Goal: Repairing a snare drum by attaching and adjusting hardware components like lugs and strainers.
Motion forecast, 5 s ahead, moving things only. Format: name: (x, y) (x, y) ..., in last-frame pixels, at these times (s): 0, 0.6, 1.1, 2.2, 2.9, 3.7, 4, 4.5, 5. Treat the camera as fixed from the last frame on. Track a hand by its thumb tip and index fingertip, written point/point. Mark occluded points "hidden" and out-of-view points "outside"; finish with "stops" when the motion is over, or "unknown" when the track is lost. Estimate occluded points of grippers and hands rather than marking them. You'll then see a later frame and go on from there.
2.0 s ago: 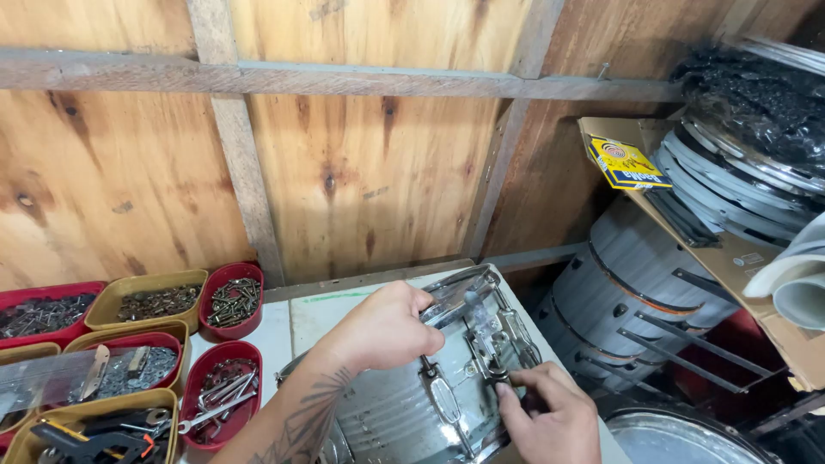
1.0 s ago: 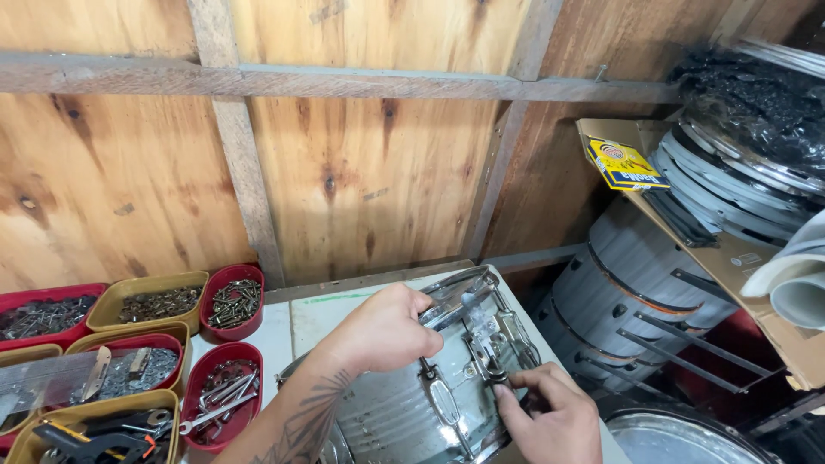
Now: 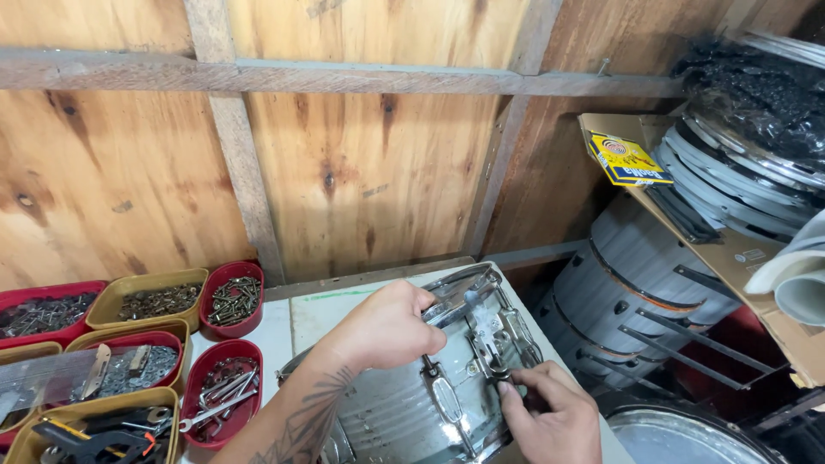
chrome snare drum: (415, 384) (416, 384) (416, 385) (416, 384) (418, 384) (420, 386) (419, 387) (420, 375) (404, 358)
left hand: (427, 342)/(413, 335) (427, 343)/(411, 334) (427, 343)/(411, 332) (427, 343)/(413, 335) (427, 344)/(410, 329) (430, 347)/(414, 335) (429, 348)/(411, 330) (434, 326)/(427, 325) (406, 308)/(388, 299)
right hand: (502, 384)/(504, 378) (500, 387)/(507, 375) (502, 389)/(507, 385) (496, 385)/(513, 389) (495, 388)/(517, 391) (510, 388)/(509, 370) (497, 391)/(511, 382) (506, 351)/(504, 342) (485, 314)/(486, 302)

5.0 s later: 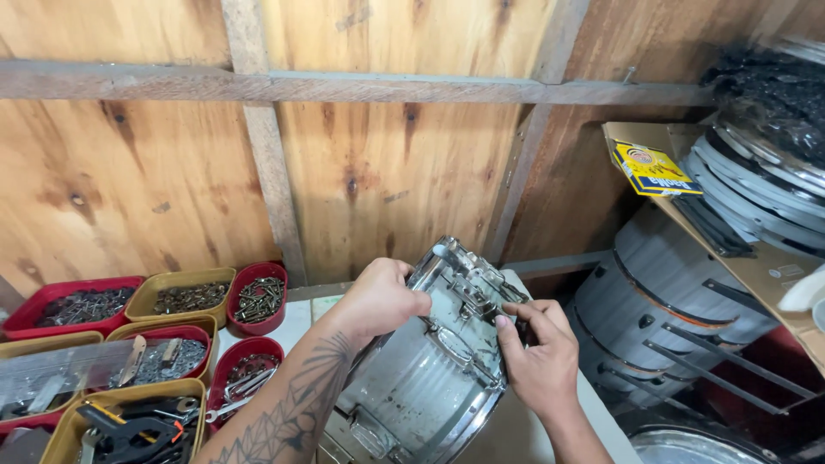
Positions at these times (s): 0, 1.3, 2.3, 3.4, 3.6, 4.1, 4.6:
chrome snare drum: (420, 360) (413, 358) (414, 356) (438, 372) (452, 379) (441, 405) (422, 395)
left hand: (423, 311)/(406, 301) (411, 313)/(413, 305) (410, 310)/(404, 303) (452, 329)/(448, 313) (455, 349)/(462, 340) outside/(507, 425) outside/(489, 451)
right hand: (501, 319)/(503, 308) (483, 322)/(487, 312) (492, 318)/(491, 292) outside/(557, 452) outside/(553, 445) outside outside

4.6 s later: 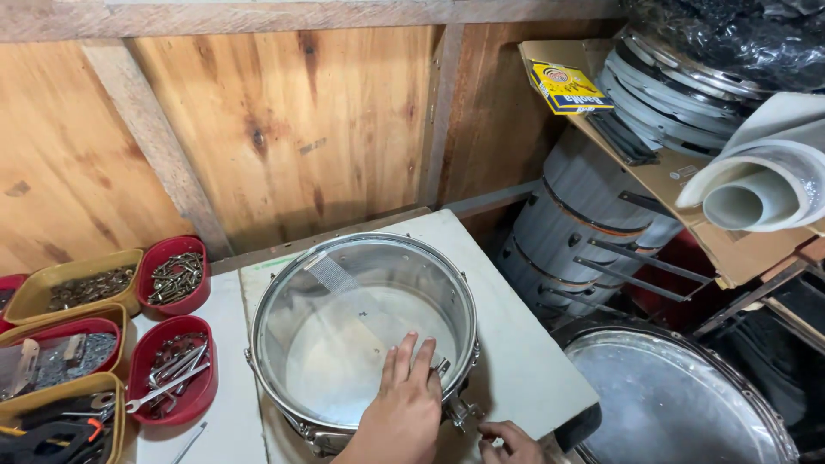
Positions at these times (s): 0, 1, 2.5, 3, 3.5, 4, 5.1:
chrome snare drum: (363, 342) (336, 335) (348, 330) stops
left hand: (423, 416)/(427, 380) (341, 423)/(358, 391) (383, 453)/outside (384, 441)/outside (381, 445)/outside (384, 457)/outside (374, 462)/(367, 440)
right hand: (483, 440)/(478, 427) (398, 444)/(398, 432) (387, 442)/(399, 434) (397, 440)/(407, 450) (392, 439)/(401, 443) (387, 437)/(404, 442) (404, 444)/(413, 444)

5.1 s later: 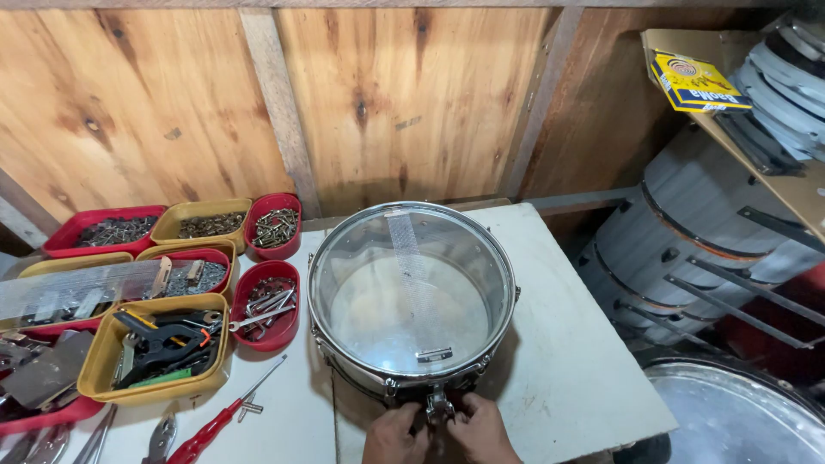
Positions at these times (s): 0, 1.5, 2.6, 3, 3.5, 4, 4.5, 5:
left hand: (425, 426)/(421, 404) (436, 405)/(419, 420) (431, 417)/(419, 418) (438, 405)/(418, 417) stops
right hand: (454, 418)/(463, 420) (457, 419)/(456, 425) (451, 415)/(449, 418) (459, 420)/(458, 420) (450, 412)/(454, 420) (451, 409)/(452, 418) (448, 409)/(453, 414) (444, 406)/(444, 408)

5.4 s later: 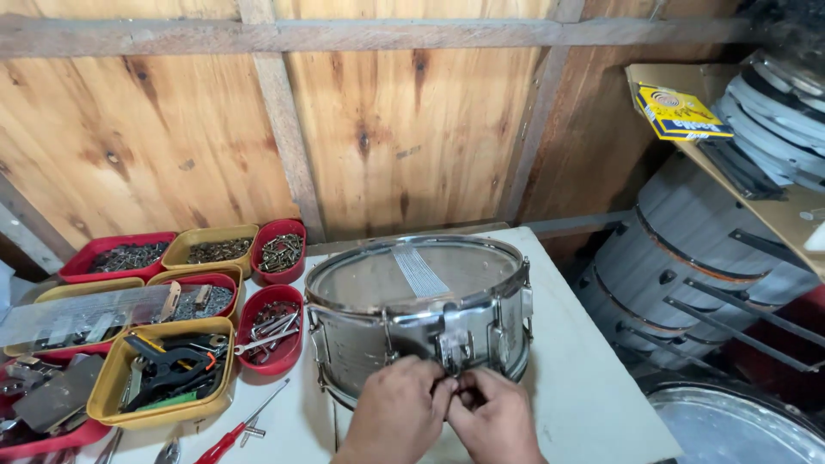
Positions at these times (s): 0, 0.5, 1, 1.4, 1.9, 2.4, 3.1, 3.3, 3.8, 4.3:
chrome snare drum: (418, 322) (426, 312) (424, 309) (420, 308) (412, 302) (411, 300) (412, 301) (413, 300) (413, 299) (415, 309)
left hand: (448, 380)/(438, 384) (446, 316)/(407, 236) (460, 317)/(413, 238) (450, 318)/(410, 242) (448, 306)/(401, 239) (447, 301)/(399, 236) (451, 301)/(402, 239) (451, 298)/(402, 241) (453, 298)/(404, 243) (471, 304)/(418, 247)
right hand: (453, 391)/(457, 394) (467, 337)/(476, 348) (469, 335)/(476, 342) (459, 344)/(466, 341) (457, 329)/(472, 325) (457, 326)/(473, 321) (462, 326)/(475, 320) (470, 322)/(470, 316) (471, 323)/(472, 314) (478, 325)/(494, 324)

